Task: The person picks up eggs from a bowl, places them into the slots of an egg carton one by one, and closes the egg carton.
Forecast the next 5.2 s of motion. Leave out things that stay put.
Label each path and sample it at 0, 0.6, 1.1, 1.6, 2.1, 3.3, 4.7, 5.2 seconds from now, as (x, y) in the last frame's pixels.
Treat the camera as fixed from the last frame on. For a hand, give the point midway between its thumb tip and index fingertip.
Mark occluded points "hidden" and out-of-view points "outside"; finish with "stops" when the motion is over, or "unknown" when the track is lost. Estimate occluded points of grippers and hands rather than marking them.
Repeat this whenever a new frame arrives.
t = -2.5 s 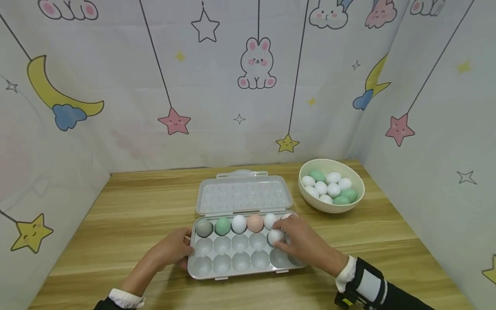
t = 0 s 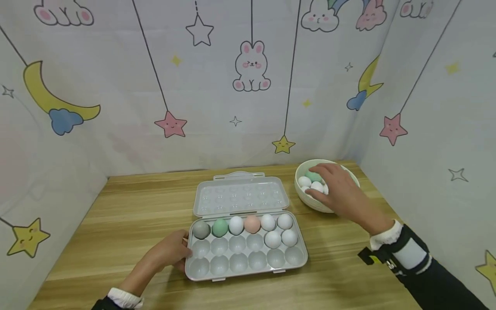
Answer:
green egg: (314, 176) (314, 176) (314, 176) (314, 176) (311, 175) (312, 172) (307, 169) (278, 191)
right hand: (303, 181) (312, 161) (306, 163) (303, 168) (303, 173) (305, 170) (299, 169) (272, 191)

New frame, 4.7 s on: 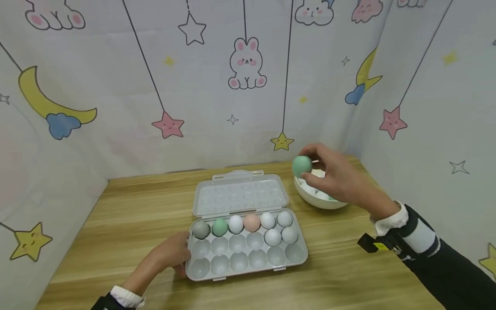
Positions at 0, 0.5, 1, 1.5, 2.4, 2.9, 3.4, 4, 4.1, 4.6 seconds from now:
green egg: (302, 166) (273, 190) (257, 224) (254, 237) stops
right hand: (295, 167) (269, 190) (250, 223) (247, 236) (248, 240) (252, 231) (266, 209) (293, 183) (299, 177) (315, 164)

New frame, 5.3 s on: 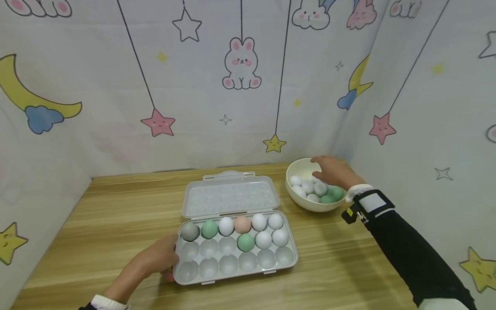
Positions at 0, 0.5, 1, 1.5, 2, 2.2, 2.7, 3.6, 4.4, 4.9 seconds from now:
white egg: (318, 178) (318, 178) (316, 177) (313, 176) (315, 170) (317, 165) (307, 159) (265, 163) (242, 206) (234, 228)
right hand: (307, 168) (306, 171) (307, 176) (305, 176) (307, 169) (308, 165) (300, 158) (260, 161) (235, 206) (228, 227)

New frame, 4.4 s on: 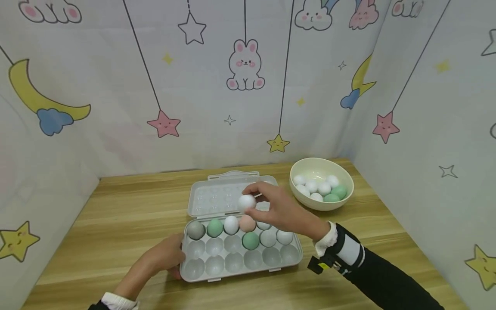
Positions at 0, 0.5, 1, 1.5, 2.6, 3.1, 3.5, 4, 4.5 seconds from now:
white egg: (247, 203) (239, 226) (235, 237) (233, 243) stops
right hand: (241, 204) (234, 225) (228, 234) (226, 241) (234, 227) (257, 198) (279, 172) (302, 159) (311, 165)

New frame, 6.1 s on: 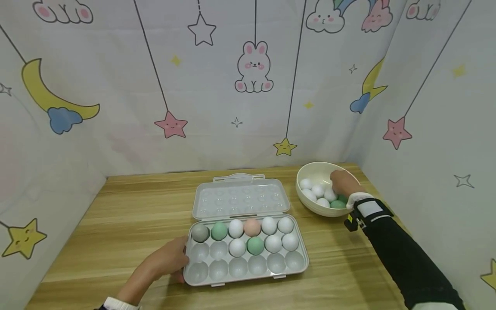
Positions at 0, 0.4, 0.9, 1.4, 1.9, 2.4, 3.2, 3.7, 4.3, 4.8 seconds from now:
white egg: (336, 185) (335, 182) (338, 173) (332, 161) (307, 161) (275, 176) (232, 227) (221, 243) (219, 250) (218, 250)

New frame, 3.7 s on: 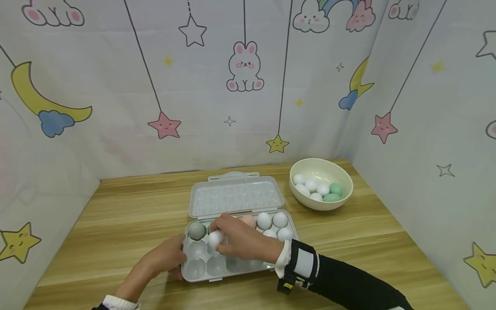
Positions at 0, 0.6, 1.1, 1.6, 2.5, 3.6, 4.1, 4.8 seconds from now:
right hand: (211, 238) (209, 244) (208, 243) (223, 224) (277, 167) (291, 174) (289, 176) (289, 178)

